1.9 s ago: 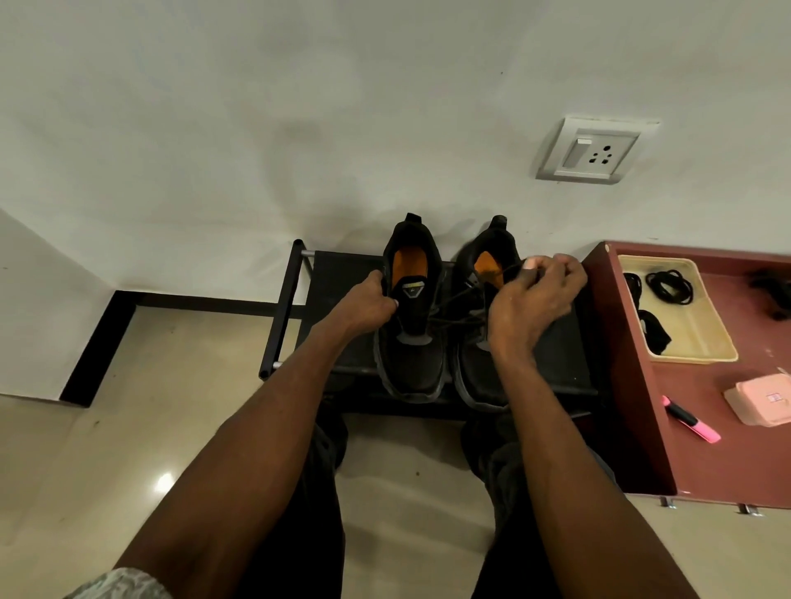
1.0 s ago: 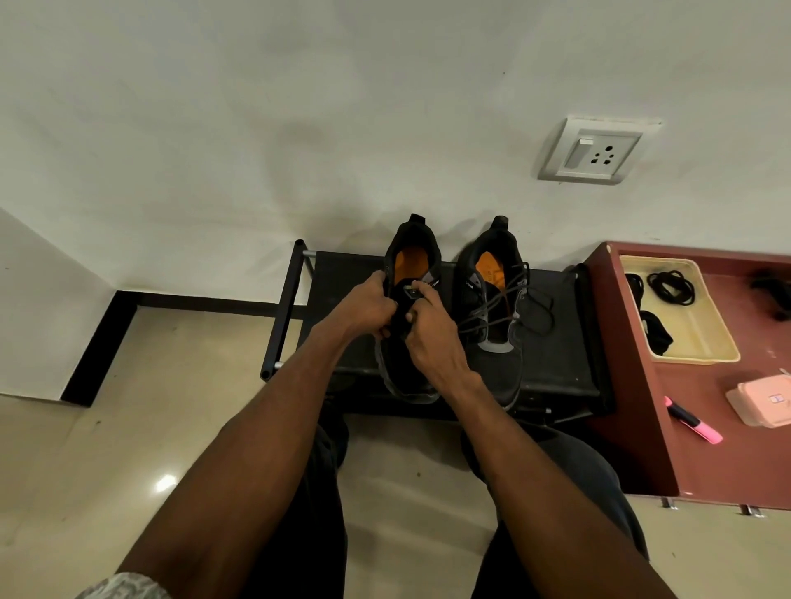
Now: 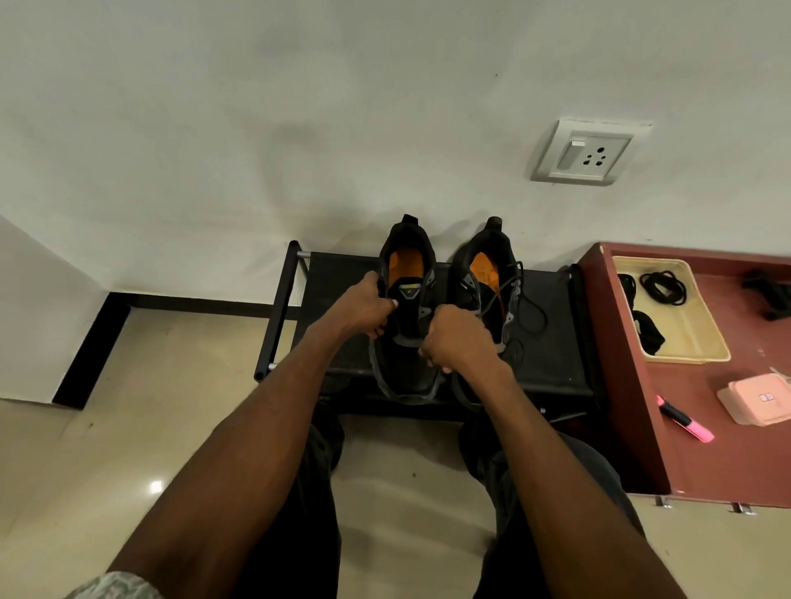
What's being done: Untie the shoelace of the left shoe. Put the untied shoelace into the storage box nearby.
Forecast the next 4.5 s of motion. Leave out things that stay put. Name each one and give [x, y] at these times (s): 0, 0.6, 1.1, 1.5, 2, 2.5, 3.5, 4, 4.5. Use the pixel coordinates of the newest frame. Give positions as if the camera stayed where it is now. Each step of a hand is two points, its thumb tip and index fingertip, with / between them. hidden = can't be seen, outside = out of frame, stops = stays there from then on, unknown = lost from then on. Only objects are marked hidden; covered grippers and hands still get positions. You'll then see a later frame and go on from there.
thin black shoelace: [423, 343] [416, 322] [350, 307] [384, 299] [374, 287] [411, 316] [359, 329] [396, 398] [408, 396]
left hand: [393, 301]/[385, 287] [426, 339]/[416, 323] [337, 258]/[340, 254] [391, 282]/[391, 284] [371, 263]/[370, 268] [413, 313]/[409, 310] [368, 275]/[377, 279] [402, 376]/[403, 407] [399, 370]/[401, 401]
right hand: [423, 343]/[429, 343] [418, 298]/[435, 305] [442, 296]/[450, 312] [433, 297]/[442, 313] [432, 296]/[441, 312] [433, 297]/[439, 313] [429, 303]/[437, 318] [400, 397]/[387, 366] [477, 390]/[480, 329]

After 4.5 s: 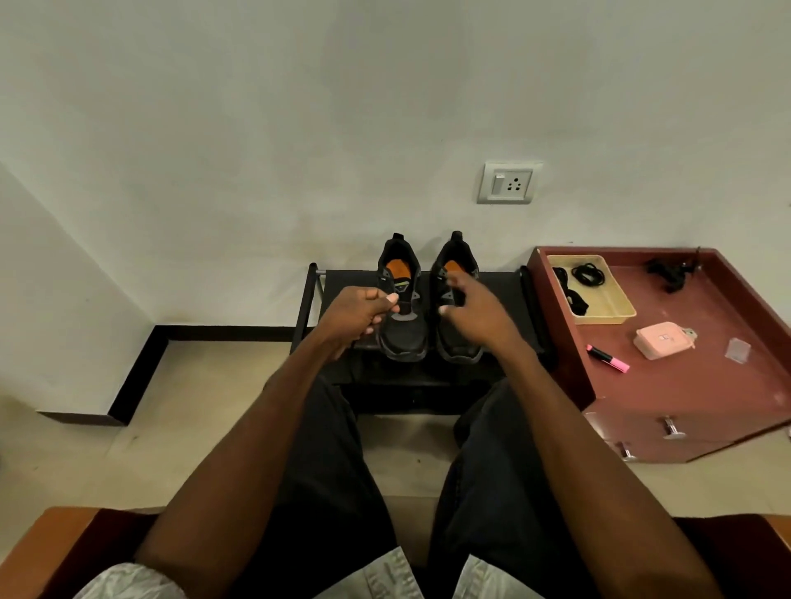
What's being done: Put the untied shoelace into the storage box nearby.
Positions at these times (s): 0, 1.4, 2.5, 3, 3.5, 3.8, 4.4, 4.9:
thin black shoelace: [402, 309] [418, 275] [421, 284] [396, 293] [399, 274] [415, 282] [419, 290] [420, 288]
left hand: [395, 293]/[398, 313] [404, 284]/[405, 307] [413, 286]/[414, 315] [385, 249]/[399, 263] [380, 231]/[409, 265] [403, 245]/[428, 296] [409, 242]/[432, 302] [411, 247]/[436, 307]
right hand: [444, 311]/[444, 278] [433, 269]/[426, 274] [423, 275]/[428, 288] [409, 332]/[409, 345] [410, 324]/[406, 338] [432, 242]/[428, 258] [434, 247]/[433, 260] [438, 241]/[433, 254]

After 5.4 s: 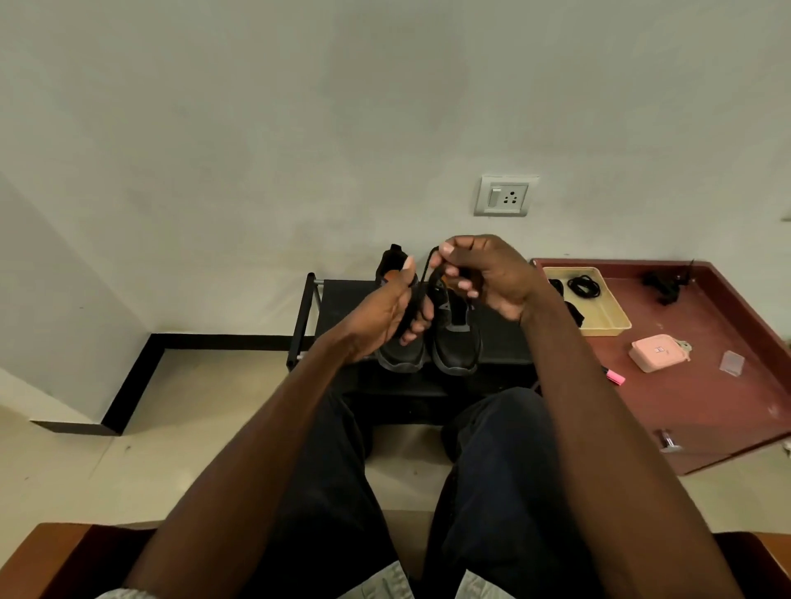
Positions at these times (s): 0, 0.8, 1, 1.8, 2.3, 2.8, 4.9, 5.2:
thin black shoelace: [415, 300] [401, 286] [394, 289] [400, 288] [398, 292] [407, 293] [597, 313] [591, 310]
left hand: [408, 258]/[433, 316] [382, 234]/[425, 275] [378, 246]/[422, 264] [378, 255]/[424, 273] [382, 256]/[421, 278] [405, 270]/[424, 288] [555, 293]/[555, 297] [552, 292]/[552, 294]
right hand: [440, 252]/[434, 266] [418, 321]/[412, 333] [420, 315]/[417, 327] [407, 305]/[403, 294] [398, 312]/[401, 309] [406, 307]/[407, 313] [610, 298]/[610, 295] [596, 298]/[592, 302]

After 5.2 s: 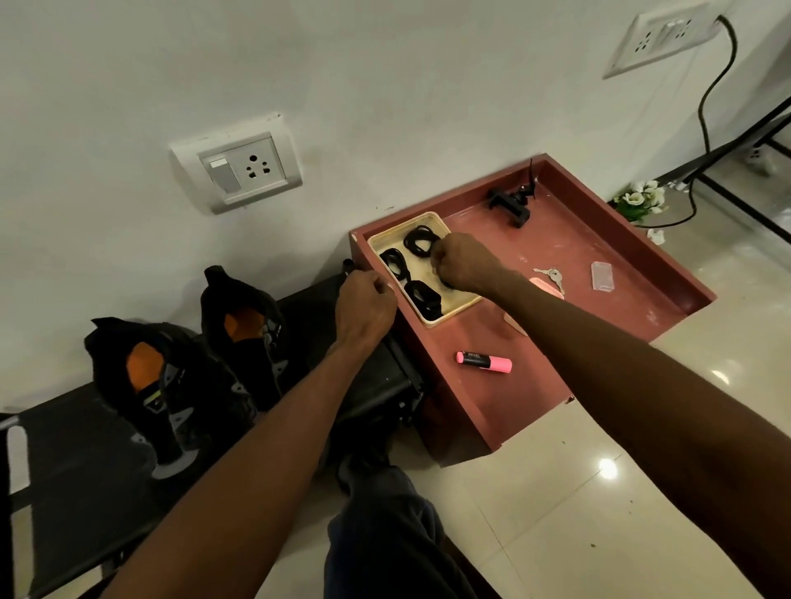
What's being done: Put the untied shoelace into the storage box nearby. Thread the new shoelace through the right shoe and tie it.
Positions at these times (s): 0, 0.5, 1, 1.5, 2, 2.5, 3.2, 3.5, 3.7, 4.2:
flat black shoelace: [424, 299] [416, 300] [424, 275] [185, 487] outside outside outside outside outside outside
left hand: [387, 285]/[388, 286] [388, 298]/[390, 302] [361, 298]/[369, 302] [163, 455]/[186, 443] outside outside outside [128, 593]/[141, 585] [135, 556]/[153, 548] [140, 473]/[154, 464]
right hand: [445, 264]/[443, 270] [429, 311]/[422, 302] [430, 287]/[433, 281] [208, 497]/[197, 469] outside [207, 577]/[211, 590] [213, 558]/[199, 577] [141, 592]/[148, 543] [149, 549]/[157, 536] [182, 458]/[167, 475]

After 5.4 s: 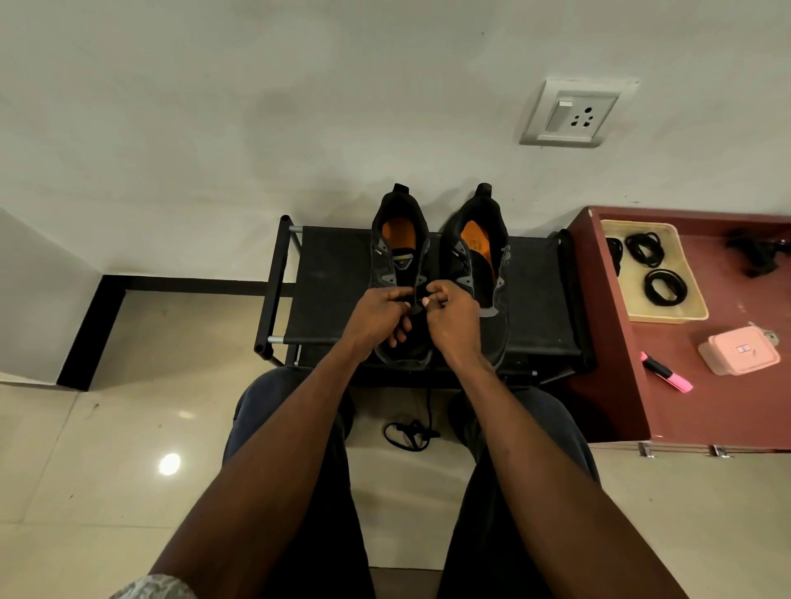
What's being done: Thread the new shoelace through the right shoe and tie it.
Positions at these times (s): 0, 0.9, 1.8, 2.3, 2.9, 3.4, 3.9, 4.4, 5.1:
flat black shoelace: [417, 426] [415, 426] [401, 403] [407, 394] [372, 405] [392, 360] [404, 368] [413, 375] [400, 383]
left hand: [404, 303]/[411, 286] [399, 301]/[405, 306] [381, 400]/[368, 410] [404, 323]/[402, 323] [402, 367]/[382, 377] [399, 321]/[397, 322] [392, 344]/[380, 345] [399, 367]/[404, 365] [393, 328]/[387, 328]
right hand: [433, 299]/[428, 290] [409, 285]/[420, 286] [406, 286]/[423, 292] [404, 291]/[422, 299] [402, 291]/[421, 297] [402, 298]/[422, 309] [420, 334]/[428, 338] [422, 330]/[440, 339] [404, 282]/[417, 293]

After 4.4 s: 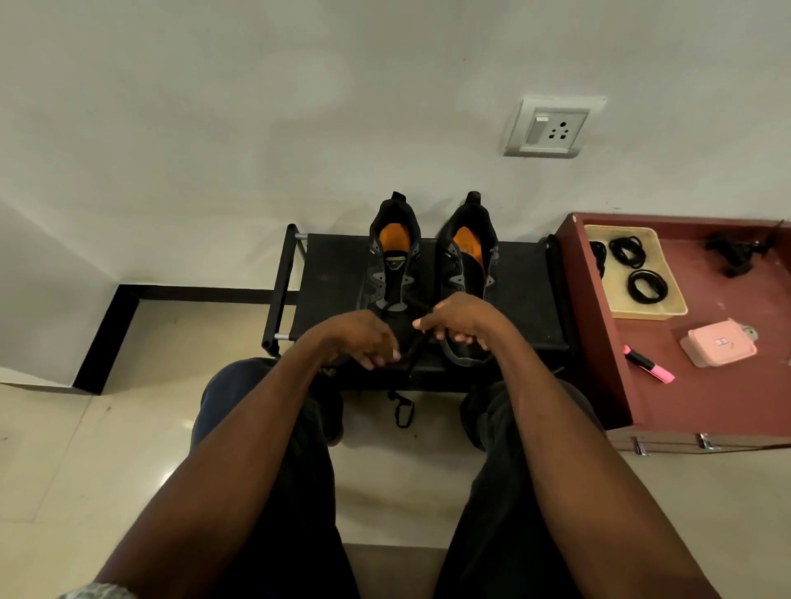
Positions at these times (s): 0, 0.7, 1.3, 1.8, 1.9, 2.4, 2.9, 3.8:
flat black shoelace: [408, 364] [396, 374] [389, 375] [396, 362] [405, 354] [413, 342] [378, 326] [394, 291]
left hand: [395, 357]/[400, 356] [390, 323]/[385, 323] [381, 336]/[365, 342] [394, 318]/[382, 320] [391, 305]/[382, 311] [394, 323]/[381, 329] [375, 312]/[376, 320] [349, 289]/[352, 294]
right hand: [416, 323]/[433, 332] [400, 280]/[412, 291] [395, 287]/[416, 297] [413, 306]/[416, 308] [418, 308]/[418, 311] [440, 334]/[435, 341] [383, 315]/[369, 306] [462, 287]/[469, 273]

